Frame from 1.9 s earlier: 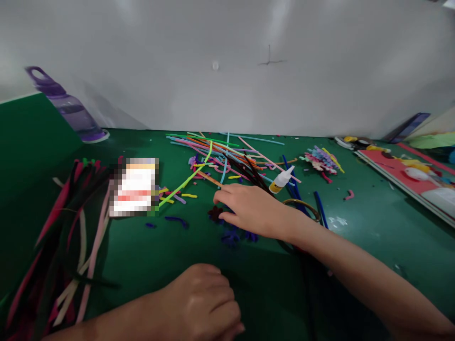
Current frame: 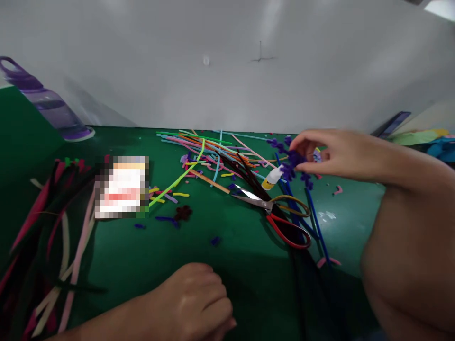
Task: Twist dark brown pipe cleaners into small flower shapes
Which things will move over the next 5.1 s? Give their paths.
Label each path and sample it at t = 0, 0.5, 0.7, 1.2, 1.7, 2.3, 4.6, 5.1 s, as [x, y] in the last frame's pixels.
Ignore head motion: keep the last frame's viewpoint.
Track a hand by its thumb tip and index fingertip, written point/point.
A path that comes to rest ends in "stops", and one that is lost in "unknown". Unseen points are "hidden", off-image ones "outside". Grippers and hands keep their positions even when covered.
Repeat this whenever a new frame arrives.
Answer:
bunch of purple-blue pipe cleaner shapes: [293, 163] [300, 171] [298, 174] [300, 173] [300, 173] [300, 175] [306, 171] [306, 171]
left hand: [234, 313]/[221, 324] [234, 308]/[223, 321] [234, 309]/[221, 323] [234, 311]/[222, 324] [232, 307]/[220, 322] [233, 311]/[220, 326] [234, 316]/[221, 329] outside
right hand: [296, 166]/[290, 153] [304, 173]/[303, 171] [302, 179]/[302, 176] [313, 165]/[310, 167] unknown

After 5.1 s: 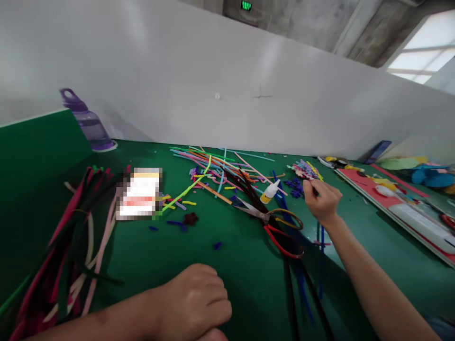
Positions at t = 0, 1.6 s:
large scissors: [268, 218] [276, 222]
right hand: [304, 185]/[306, 194] [252, 213]/[251, 191]

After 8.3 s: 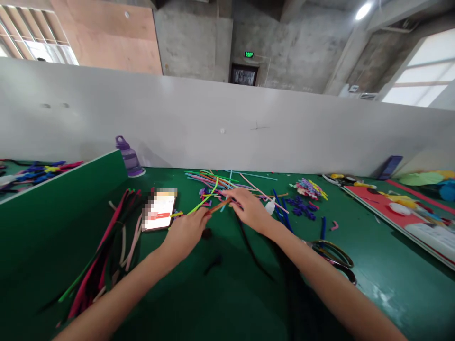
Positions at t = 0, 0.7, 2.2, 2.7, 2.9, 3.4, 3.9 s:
flat wooden stick: [218, 207] [213, 205] [213, 242] [137, 220] [124, 215] [213, 205] [204, 215]
long dark brown pipe cleaner: [247, 243] [262, 234] hidden hidden hidden [237, 271] [216, 234]
bundle of red, pink and dark green pipe cleaners: [112, 246] [112, 246] [112, 246] [105, 232] [97, 225] [102, 218] [102, 218]
left hand: [207, 216]/[207, 219] [211, 217]/[216, 215] [200, 255]/[206, 252] [136, 229]/[139, 230] [118, 228]/[121, 229] [210, 216]/[215, 217] [197, 218]/[212, 219]
right hand: [232, 203]/[222, 194] [241, 202]/[236, 193] unknown

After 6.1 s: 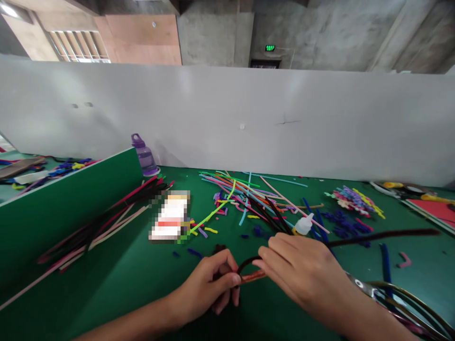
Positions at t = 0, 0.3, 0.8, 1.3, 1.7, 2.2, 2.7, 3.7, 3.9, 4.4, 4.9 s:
flat wooden stick: [250, 278] [241, 240] [245, 245] [255, 265] [258, 268] [271, 316] [267, 300] [259, 271] [270, 304] [262, 279] [255, 258]
long dark brown pipe cleaner: [250, 260] [244, 261] [241, 266] [238, 284] [238, 282] [248, 302] [243, 280] [240, 276] [248, 291] [243, 295] [239, 272]
left hand: [243, 272]/[234, 277] [227, 245]/[222, 255] [229, 247]/[222, 257] [236, 263]/[230, 270] [239, 265]/[231, 272] [248, 314]/[241, 311] [240, 277]/[246, 283] [239, 272]/[233, 275] [246, 302]/[239, 300] [244, 297]/[250, 298] [234, 257]/[235, 263]
right hand: [261, 261]/[268, 270] [252, 273]/[263, 287] [249, 273]/[256, 286] [244, 284]/[239, 301] [244, 274]/[248, 290] [246, 293]/[255, 296] [255, 288]/[253, 298] [248, 271]/[256, 277] [249, 274]/[256, 277] [251, 303]/[252, 310] [256, 288]/[246, 295]

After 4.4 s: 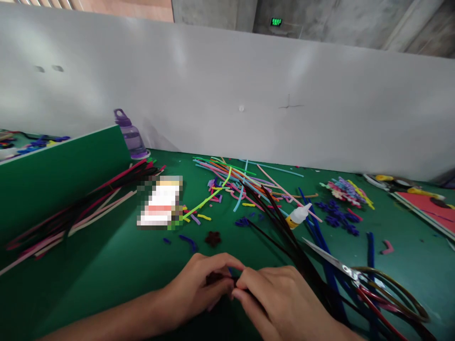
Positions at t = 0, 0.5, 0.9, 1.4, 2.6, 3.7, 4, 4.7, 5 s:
flat wooden stick: [254, 267] [248, 246] [254, 263] [266, 306] [258, 270] [246, 240] [262, 280] [254, 288] [255, 257]
long dark brown pipe cleaner: [235, 282] [231, 261] [232, 267] [241, 297] [237, 273] [230, 250] [239, 281] [244, 289] [237, 265]
left hand: [235, 284]/[241, 285] [227, 245]/[227, 252] [231, 257]/[228, 264] [238, 298]/[236, 295] [234, 267]/[240, 271] [224, 246]/[235, 244] [234, 274]/[244, 282] [241, 284]/[251, 290] [230, 257]/[241, 258]
right hand: [242, 291]/[242, 297] [249, 277]/[237, 283] [248, 261]/[253, 274] [244, 281]/[250, 280] [244, 269]/[252, 271] [247, 255]/[239, 262] [246, 276]/[249, 283] [260, 281]/[270, 298] [260, 284]/[249, 278]

